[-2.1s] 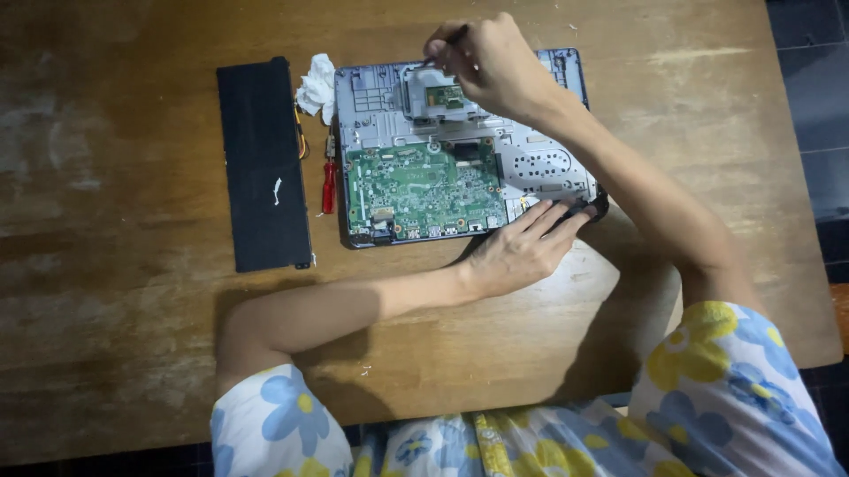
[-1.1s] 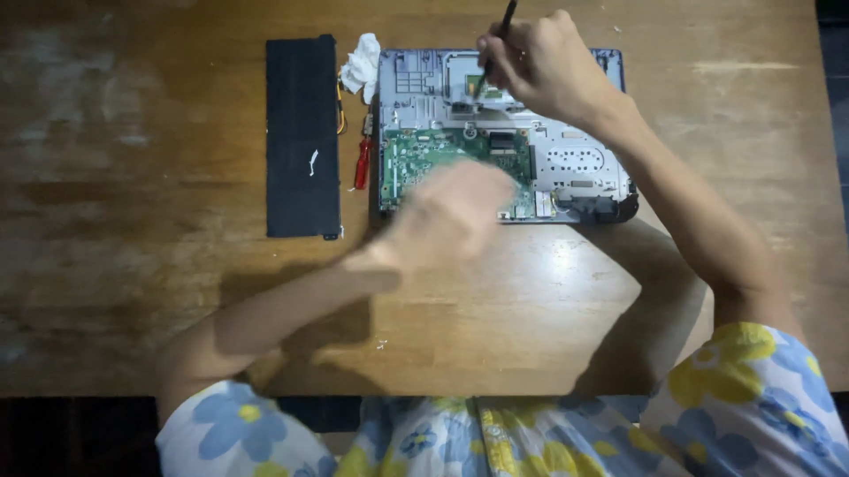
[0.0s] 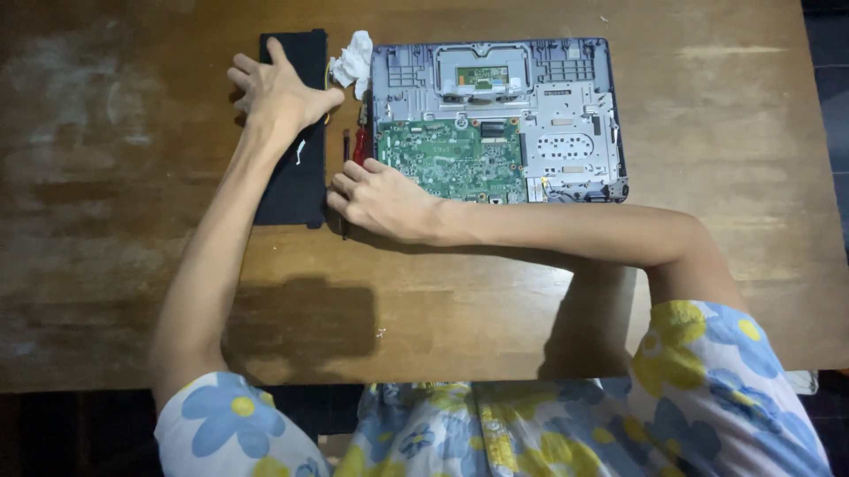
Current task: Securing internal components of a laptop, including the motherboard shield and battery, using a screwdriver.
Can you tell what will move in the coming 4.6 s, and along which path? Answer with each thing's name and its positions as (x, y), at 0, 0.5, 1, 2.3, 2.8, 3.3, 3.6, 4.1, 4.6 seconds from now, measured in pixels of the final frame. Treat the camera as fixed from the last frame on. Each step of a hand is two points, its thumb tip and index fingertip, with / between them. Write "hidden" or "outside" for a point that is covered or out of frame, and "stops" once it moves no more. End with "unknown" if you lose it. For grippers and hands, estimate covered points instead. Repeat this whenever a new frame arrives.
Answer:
thin black brush: (346, 179) (356, 200) stops
flat black laptop battery: (292, 130) (323, 109) (479, 42) (492, 81) (501, 83) (500, 82) stops
left hand: (338, 98)/(270, 46) outside/(307, 13) outside (391, 110)/(396, 81) (443, 112)/(446, 72) (461, 127)/(462, 72) (452, 106)/(460, 75) (426, 98)/(443, 84) (435, 126)/(435, 82)
right hand: (350, 200)/(343, 196) (333, 155)/(333, 70) (500, 116)/(495, 10) (527, 128)/(496, 67) (587, 122)/(567, 59) (583, 125)/(572, 50) (582, 119)/(566, 49) (569, 100)/(547, 59) (576, 119)/(548, 61)

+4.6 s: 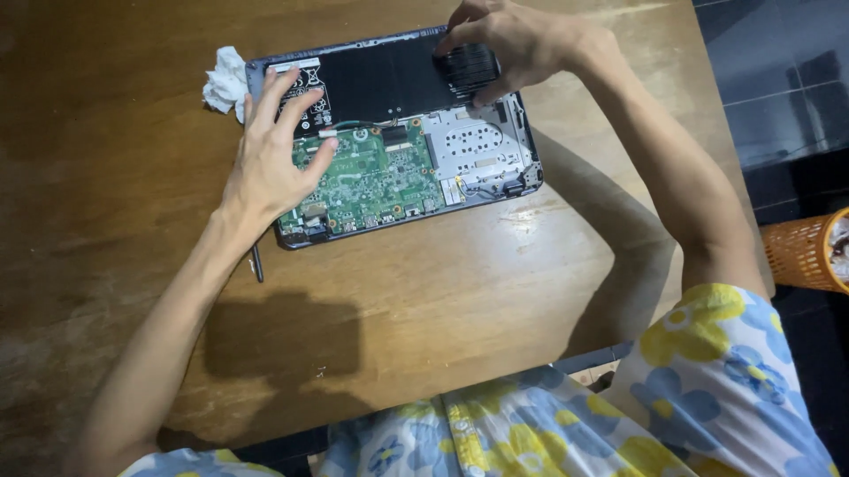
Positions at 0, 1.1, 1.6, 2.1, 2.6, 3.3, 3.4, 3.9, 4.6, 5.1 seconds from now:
crumpled white tissue: (225, 82) (225, 82) (225, 82) (225, 82) (228, 89) (359, 73) (301, 84) (449, 75) (490, 26) (411, 67)
left hand: (332, 141)/(321, 93) (289, 137)/(314, 139) (291, 137)/(316, 137) (292, 136)/(317, 138) (206, 101)/(219, 75) (288, 111)/(271, 75) (287, 109)/(264, 63) (286, 118)/(256, 60) (286, 115)/(262, 65) (286, 113)/(264, 64)
right hand: (481, 107)/(440, 49) (336, 125)/(332, 126) (334, 130)/(333, 135) (335, 138)/(334, 142) (347, 111)/(326, 97) (348, 79)/(358, 73) (313, 86)/(310, 89) (464, 70)/(459, 77) (499, 12)/(493, 17) (421, 71)/(401, 61)

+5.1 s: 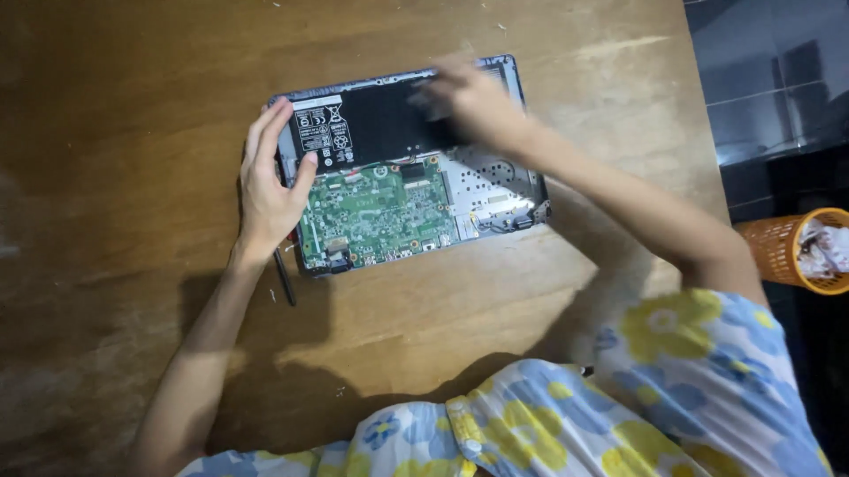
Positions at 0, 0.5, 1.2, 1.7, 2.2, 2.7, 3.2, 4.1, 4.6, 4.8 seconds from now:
crumpled white tissue: (427, 101) (316, 139) (369, 143) (235, 162) (230, 157) stops
red-handled screwdriver: (275, 245) (275, 245) (275, 245) (269, 219) (234, 234) (369, 136) (384, 141) (375, 155) (373, 158) (380, 153)
left hand: (309, 152)/(289, 106) (304, 157)/(287, 108) (229, 169)/(205, 131) (286, 217)/(274, 227) (251, 223)/(253, 234) (316, 168)/(322, 153) (342, 166)/(352, 158) (332, 176)/(336, 170) (331, 166)/(331, 160) (319, 160)/(318, 157)
right hand: (436, 104)/(417, 95) (316, 137)/(321, 135) (381, 135)/(362, 139) (240, 154)/(210, 149) (261, 222)/(255, 206) (371, 129)/(365, 123) (384, 147)/(377, 142) (373, 158)/(369, 152) (369, 157)/(364, 149) (377, 147)/(372, 140)

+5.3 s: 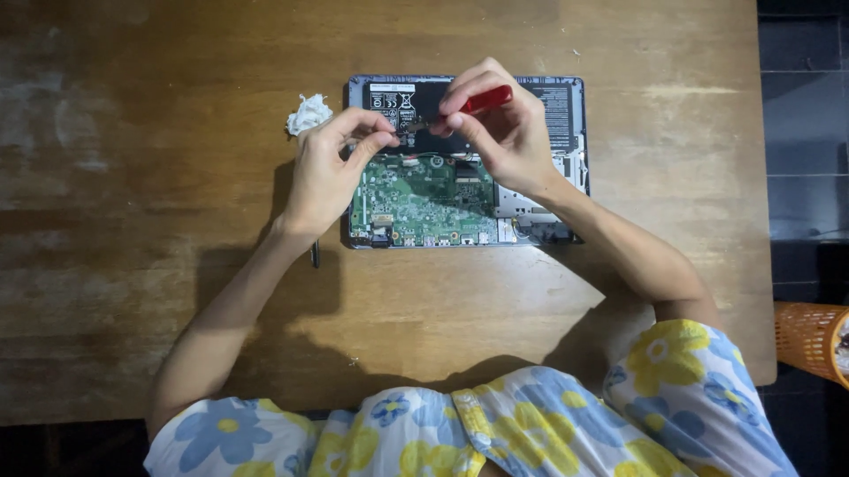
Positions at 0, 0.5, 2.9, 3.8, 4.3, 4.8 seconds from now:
red-handled screwdriver: (464, 110) (440, 109) hidden hidden hidden hidden
left hand: (393, 134)/(393, 132) (387, 136)/(387, 132) outside (373, 135)/(337, 59) (373, 137)/(340, 44) (379, 138)/(351, 51)
right hand: (447, 117)/(443, 110) (422, 123)/(421, 112) (362, 127)/(381, 110) (381, 113)/(352, 102) (373, 105)/(366, 104) (353, 124)/(395, 113)

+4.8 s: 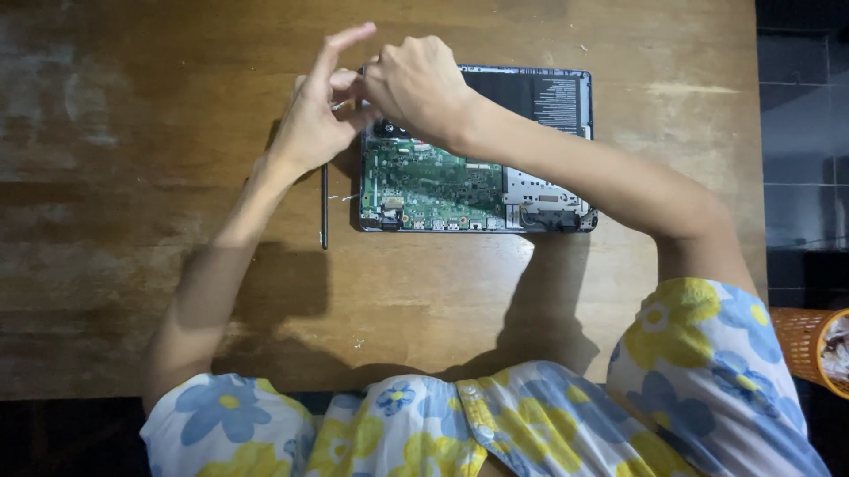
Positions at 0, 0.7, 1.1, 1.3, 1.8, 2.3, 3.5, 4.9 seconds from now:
right hand: (361, 104)/(403, 94) (373, 91)/(390, 91) (371, 97)/(368, 76) (386, 91)/(378, 84) (368, 87)/(383, 86) (378, 89)/(355, 75) (371, 94)/(346, 73) (376, 89)/(368, 73)

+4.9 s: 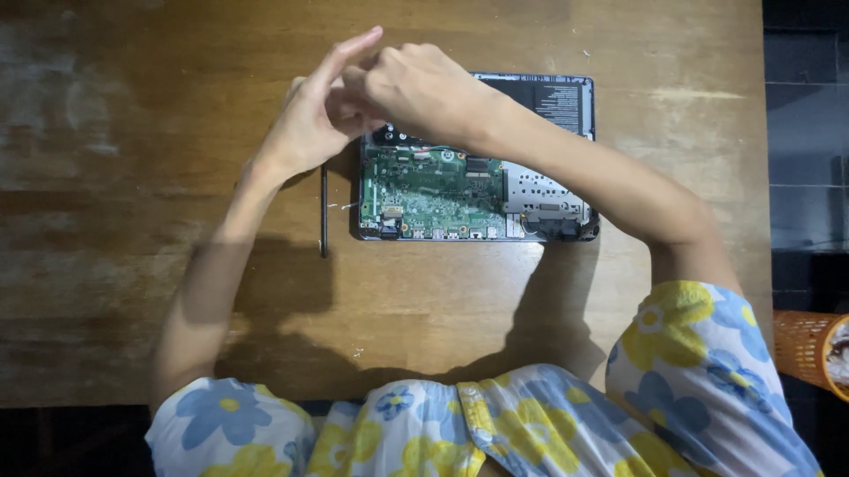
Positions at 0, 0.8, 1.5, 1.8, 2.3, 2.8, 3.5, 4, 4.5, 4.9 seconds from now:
red-handled screwdriver: hidden hidden hidden hidden hidden (367, 92) (510, 116) (535, 118) (532, 125) (532, 129)
left hand: (384, 123)/(375, 32) (382, 117)/(369, 46) (386, 126)/(366, 42) (386, 121)/(364, 79) (380, 114)/(379, 105) (383, 120)/(374, 110) (459, 112)/(470, 116) (493, 137)/(494, 127) (486, 143)/(487, 140) (483, 140)/(484, 138)
right hand: (376, 98)/(368, 82) (380, 96)/(359, 86) (369, 91)/(380, 80) (371, 98)/(369, 82) (371, 102)/(377, 89) (351, 105)/(377, 82) (520, 121)/(526, 107) (545, 127)/(554, 115) (541, 132)/(547, 121) (547, 134)/(545, 137)

